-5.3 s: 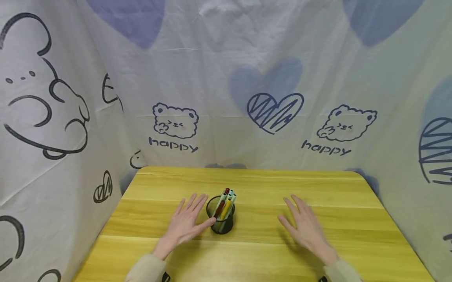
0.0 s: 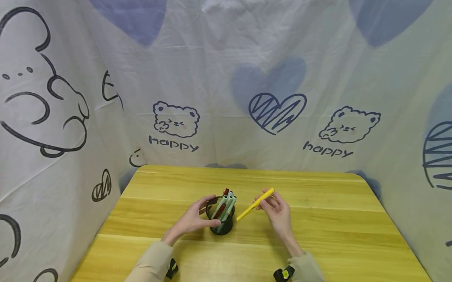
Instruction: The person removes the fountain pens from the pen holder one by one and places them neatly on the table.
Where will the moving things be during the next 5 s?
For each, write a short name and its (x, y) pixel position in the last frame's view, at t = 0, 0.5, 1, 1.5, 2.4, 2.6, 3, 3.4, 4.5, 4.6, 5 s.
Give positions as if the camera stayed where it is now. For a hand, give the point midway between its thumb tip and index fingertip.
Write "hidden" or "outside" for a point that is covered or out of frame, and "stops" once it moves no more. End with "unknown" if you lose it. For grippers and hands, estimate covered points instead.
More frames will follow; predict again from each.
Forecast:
yellow fountain pen: (255, 204) (265, 211) (265, 217) (264, 220) (260, 223) stops
right hand: (258, 193) (261, 197) (261, 203) (260, 206) (255, 210) stops

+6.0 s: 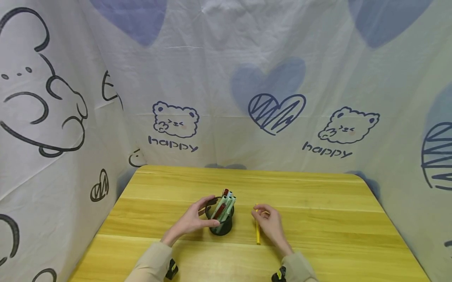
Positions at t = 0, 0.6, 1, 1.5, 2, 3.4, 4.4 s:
dark red fountain pen: (218, 213) (218, 213) (218, 213) (219, 214) (223, 210) (244, 203) (259, 207)
right hand: (249, 207) (225, 203) (221, 203) (219, 206) (224, 203) (255, 191) (267, 194)

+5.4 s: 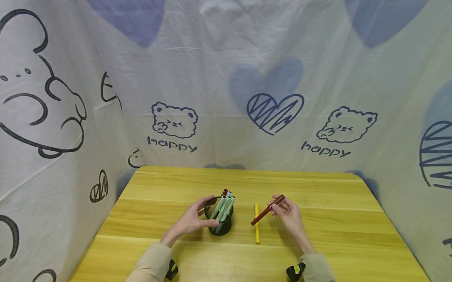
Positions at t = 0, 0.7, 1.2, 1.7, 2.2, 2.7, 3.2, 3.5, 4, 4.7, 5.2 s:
dark red fountain pen: (268, 210) (273, 216) (272, 219) (268, 223) (267, 224) stops
right hand: (268, 197) (269, 199) (268, 202) (264, 205) stops

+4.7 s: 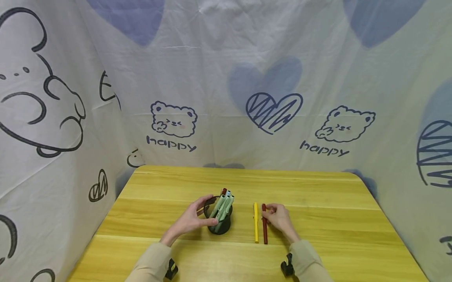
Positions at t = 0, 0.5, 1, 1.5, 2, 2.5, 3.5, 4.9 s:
pale green fountain pen: (217, 208) (217, 208) (217, 208) (217, 208) (217, 208) (217, 208) (216, 208) (225, 199)
right hand: (261, 206) (261, 206) (258, 204) (241, 201) (225, 196) (221, 195) (220, 198) (234, 189)

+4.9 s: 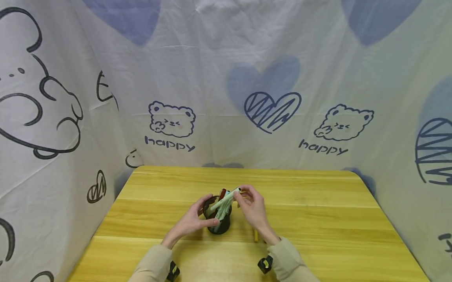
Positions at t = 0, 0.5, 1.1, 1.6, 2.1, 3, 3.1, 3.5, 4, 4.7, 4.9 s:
pale green fountain pen: (225, 199) (236, 194) (250, 194) (260, 198) (269, 205) (278, 218) (278, 219) (277, 222) (276, 224) (274, 225) (274, 226)
right hand: (233, 189) (247, 185) (260, 186) (269, 189) (274, 193) (275, 201) (275, 201) (273, 204) (272, 206) (269, 208) (268, 209)

